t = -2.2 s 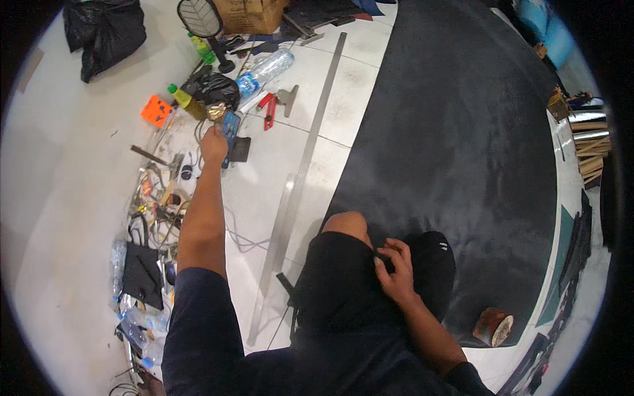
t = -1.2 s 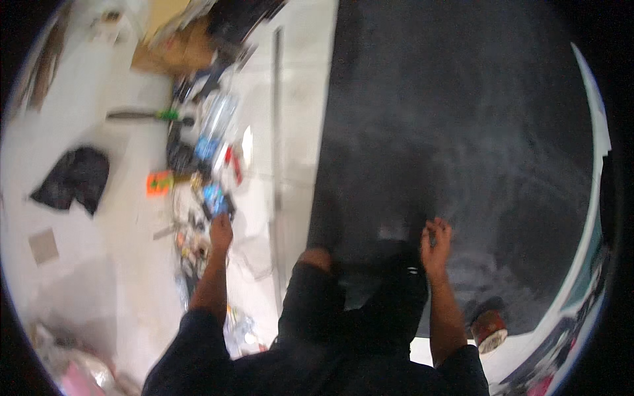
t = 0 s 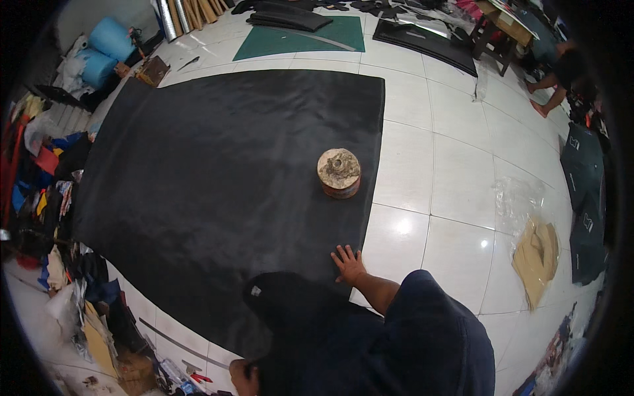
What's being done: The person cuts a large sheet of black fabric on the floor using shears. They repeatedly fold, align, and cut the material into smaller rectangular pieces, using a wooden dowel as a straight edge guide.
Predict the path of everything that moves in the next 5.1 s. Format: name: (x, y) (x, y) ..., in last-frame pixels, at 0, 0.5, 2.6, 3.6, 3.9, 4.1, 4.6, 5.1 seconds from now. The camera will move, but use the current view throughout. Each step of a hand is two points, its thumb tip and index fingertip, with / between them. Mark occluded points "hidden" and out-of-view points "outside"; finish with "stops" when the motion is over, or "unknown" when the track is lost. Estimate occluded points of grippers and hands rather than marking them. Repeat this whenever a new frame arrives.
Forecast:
large black fabric sheet: (228, 178) (228, 178) (228, 178) (228, 178) (228, 178) (228, 178) (228, 178) (192, 156)
left hand: (256, 368)/(250, 363) outside (300, 47)/(296, 61) (203, 2)/(207, 9) outside/(207, 1) (207, 28)/(209, 31) (236, 81)/(242, 83) (241, 88)/(243, 90)
right hand: (339, 281)/(334, 252) (341, 298)/(341, 284) outside (187, 7)/(187, 11) outside (185, 19)/(186, 22) (176, 86)/(179, 87) (171, 93)/(173, 94)

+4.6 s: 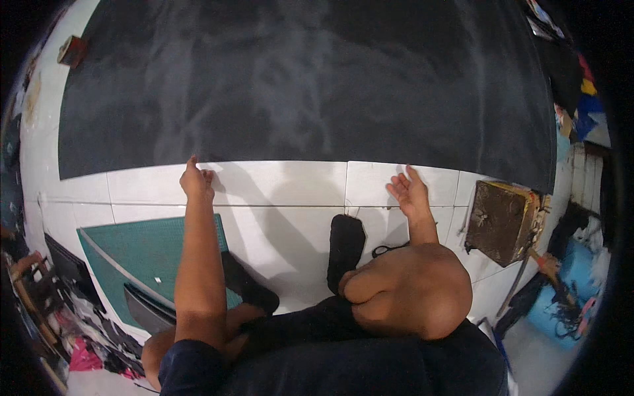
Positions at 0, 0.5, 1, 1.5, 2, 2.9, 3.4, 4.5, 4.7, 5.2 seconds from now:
large black-handled shears: (392, 248) (392, 248) (392, 248) (392, 248) (392, 248) (392, 248) (392, 248) (348, 204) (342, 205) (336, 204)
large black fabric sheet: (307, 69) (327, 57) (316, 67) (290, 60) (268, 30) (268, 30) (268, 30) (348, 74) stops
left hand: (194, 153)/(197, 160) (195, 146)/(198, 148) (196, 149)/(199, 149) (206, 155)/(180, 162) (226, 139)/(197, 130) (340, 164)/(343, 141) (335, 167)/(340, 159) (341, 163)/(342, 156) stops
right hand: (409, 163)/(404, 168) (420, 148)/(416, 152) (411, 157)/(412, 166) (419, 163)/(422, 170) (330, 152)/(336, 124) (374, 231)/(377, 225) (399, 290)/(400, 283) (355, 267)/(374, 236) (351, 258)/(370, 237) (343, 235)/(354, 233)

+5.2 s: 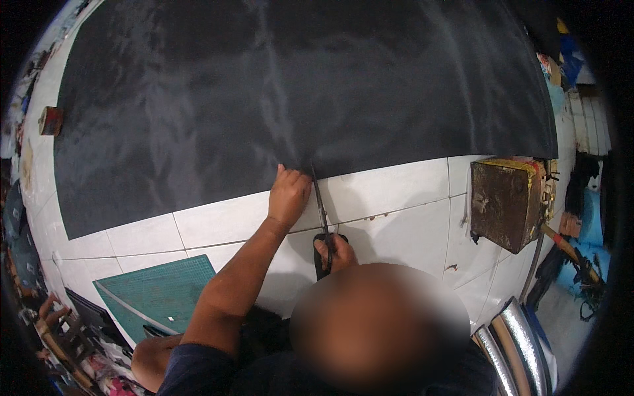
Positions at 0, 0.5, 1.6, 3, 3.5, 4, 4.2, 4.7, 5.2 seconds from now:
large black-handled shears: (324, 220) (323, 206) (314, 175) (300, 94) (293, 64) (287, 39) (287, 37) (281, 15) (286, 9)
large black fabric sheet: (302, 79) (302, 72) (304, 41) stops
left hand: (308, 183)/(309, 179) (307, 184)/(307, 184) (306, 205)/(306, 183) (306, 212)/(308, 185) (308, 216)/(309, 189) (309, 216)/(309, 190) (308, 218)/(310, 191) (308, 219)/(310, 191) (307, 137)/(297, 118)
right hand: (323, 258)/(337, 251) (316, 231)/(326, 238) (308, 200)/(318, 211) (290, 106)/(302, 126) (282, 71)/(294, 91) (277, 43)/(288, 61) (275, 41)/(286, 60) (270, 17)/(279, 34) (275, 11)/(282, 27)

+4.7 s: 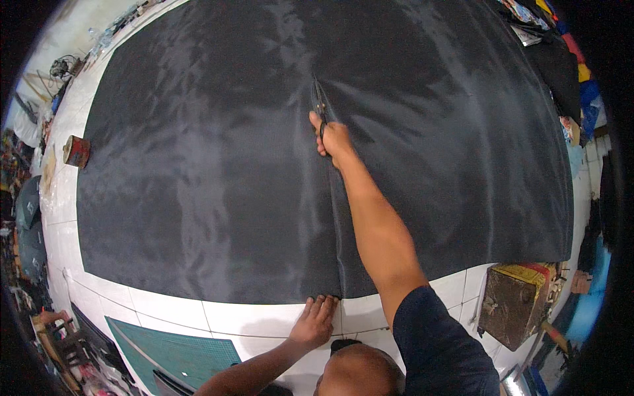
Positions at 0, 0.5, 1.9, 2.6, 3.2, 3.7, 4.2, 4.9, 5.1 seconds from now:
large black-handled shears: (321, 109) (325, 99) (315, 80) (307, 51) (301, 18) (307, 16) (301, 19) outside outside
left hand: (330, 323)/(335, 300) (338, 260)/(330, 238) (329, 183)/(302, 158) (328, 190)/(301, 168) (329, 199)/(300, 169) (287, 56)/(273, 51) (286, 35)/(273, 27) (287, 40)/(275, 33) (288, 42)/(274, 35)
right hand: (310, 115)/(318, 136) (315, 106)/(321, 125) (308, 91)/(314, 109) (299, 57)/(308, 73) (293, 21)/(300, 34) (300, 20)/(305, 33) (295, 22)/(299, 37) outside/(295, 4) outside/(295, 2)

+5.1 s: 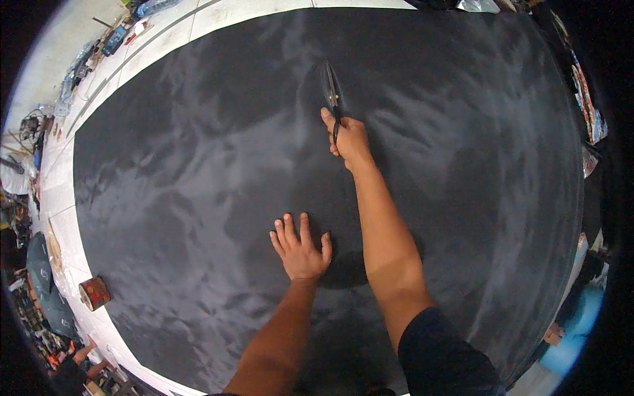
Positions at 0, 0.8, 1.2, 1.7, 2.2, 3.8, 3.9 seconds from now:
large black-handled shears: (334, 101) (317, 36) (337, 50) (415, 312) (425, 305) hidden hidden
cut black fabric piece: hidden hidden (209, 193) (209, 193) (209, 193) (253, 362) (251, 362)
left hand: (324, 235)/(303, 215) (325, 242)/(302, 223) (325, 240)/(304, 220) (322, 230)/(300, 209) (309, 351)/(304, 340) (255, 383)/(259, 385) (254, 383)/(258, 385)
right hand: (323, 110)/(332, 132) (307, 39)/(316, 56) (322, 68)/(334, 88) (402, 325)/(423, 318) (409, 323)/(428, 314) (356, 382)/(363, 380) (355, 382)/(363, 380)

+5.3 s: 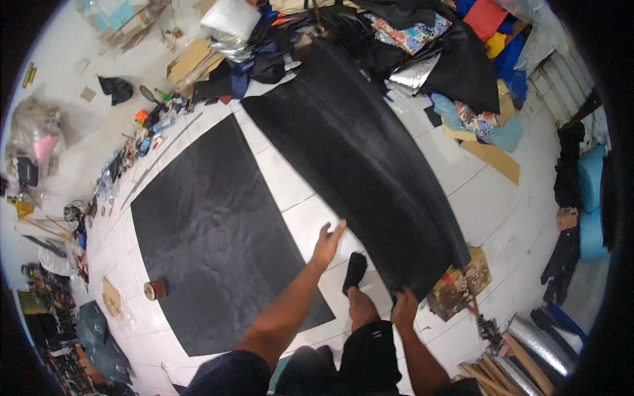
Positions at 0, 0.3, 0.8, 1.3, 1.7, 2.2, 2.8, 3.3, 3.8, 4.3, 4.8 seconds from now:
large black fabric sheet: (367, 163) (356, 123) (318, 121) (269, 162) (192, 198) (135, 220) (97, 260) (106, 282) (156, 278) (169, 283) (178, 263)
left hand: (341, 232)/(328, 231) (358, 206)/(356, 206) (250, 116)/(267, 124) (202, 163)/(207, 172) (149, 195)/(155, 200) (114, 228)/(121, 232) (89, 251)/(92, 255) (83, 263)/(86, 262) (125, 265)/(129, 268) (145, 256)/(153, 258) (149, 242)/(151, 244)
right hand: (397, 295)/(398, 291) (396, 288)/(411, 271) (331, 303)/(337, 295) (296, 342)/(302, 339) (224, 357)/(230, 357) (159, 347)/(164, 346) (125, 357)/(127, 357) (116, 347)/(117, 347) (159, 338)/(161, 337) (177, 331)/(179, 331) (154, 307)/(159, 310)

